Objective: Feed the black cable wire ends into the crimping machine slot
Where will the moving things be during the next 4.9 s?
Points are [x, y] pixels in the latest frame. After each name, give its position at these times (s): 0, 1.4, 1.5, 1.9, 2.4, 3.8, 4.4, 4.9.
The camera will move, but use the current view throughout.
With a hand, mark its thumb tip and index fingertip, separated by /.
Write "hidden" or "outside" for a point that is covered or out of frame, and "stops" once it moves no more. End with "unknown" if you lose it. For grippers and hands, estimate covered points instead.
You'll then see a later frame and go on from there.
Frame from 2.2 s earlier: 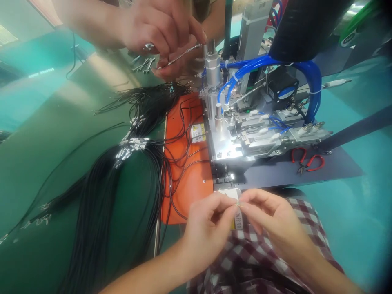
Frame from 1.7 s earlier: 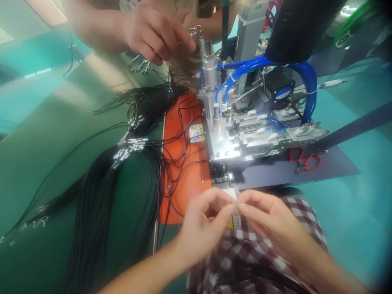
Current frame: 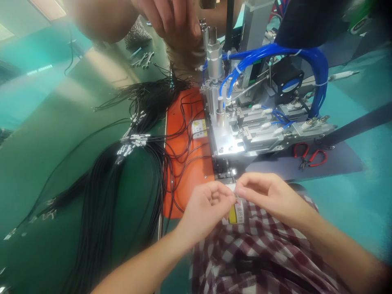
black cable with stripped wire ends: [235, 194] [234, 193] [235, 191] [232, 173] [233, 171] stops
left hand: [237, 197]/[233, 204] [237, 196]/[233, 201] [236, 195]/[233, 200] [225, 176]/[230, 180] [219, 176]/[229, 172] [224, 175]/[230, 169] stops
right hand: [234, 188]/[239, 199] [238, 192]/[254, 207] [238, 190]/[251, 205] [242, 169]/[248, 181] [237, 166]/[242, 177] [237, 165]/[242, 179] [239, 168]/[239, 174] [240, 169]/[241, 176]

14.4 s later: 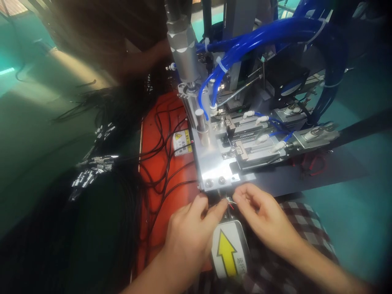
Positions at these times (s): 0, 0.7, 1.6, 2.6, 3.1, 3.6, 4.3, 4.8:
right hand: [235, 195]/[237, 205] [236, 200]/[238, 209] [236, 200]/[239, 210] [236, 216]/[235, 220] [234, 205]/[236, 210] [235, 204]/[237, 210] [240, 203]/[238, 204] [234, 200]/[235, 206]

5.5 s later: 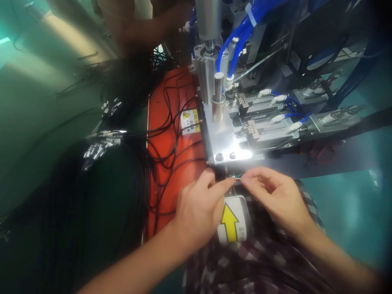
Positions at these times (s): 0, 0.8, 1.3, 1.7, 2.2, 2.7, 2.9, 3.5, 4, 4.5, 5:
right hand: [240, 180]/[242, 183] [242, 178]/[243, 184] [239, 179]/[241, 183] [241, 177]/[243, 181] [240, 177]/[242, 184] [241, 178]/[242, 183] [239, 178]/[243, 185] [238, 175]/[240, 181] [238, 177]/[241, 184] [239, 176]/[239, 182] [240, 165]/[250, 188]

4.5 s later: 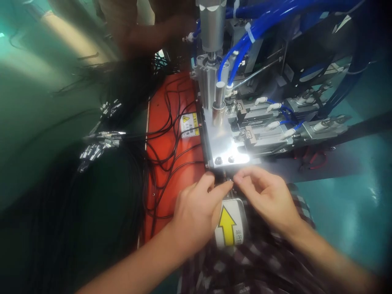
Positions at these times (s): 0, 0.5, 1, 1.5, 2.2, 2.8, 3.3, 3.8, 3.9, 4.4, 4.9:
black cable with stripped wire ends: [233, 181] [235, 177] [233, 177] [232, 180] [224, 196] [213, 201] [200, 185] [192, 195] [191, 196] [192, 199] [194, 199]
black cable with stripped wire ends: hidden hidden hidden hidden hidden hidden hidden hidden hidden [148, 290] [204, 262]
left hand: [217, 192]/[231, 182] [218, 193]/[231, 182] [213, 190]/[228, 184] [208, 189]/[223, 186] [186, 193]/[197, 189] [182, 214]/[194, 191] [182, 196]/[194, 175] [175, 192]/[191, 169] [171, 192]/[189, 167] [168, 189]/[190, 163] [172, 191]/[195, 172]
right hand: [237, 179]/[236, 185] [238, 168]/[247, 191] [238, 176]/[239, 189] [236, 177]/[240, 190] [238, 179]/[243, 192] [247, 181]/[248, 195] [264, 251]/[266, 265] unknown

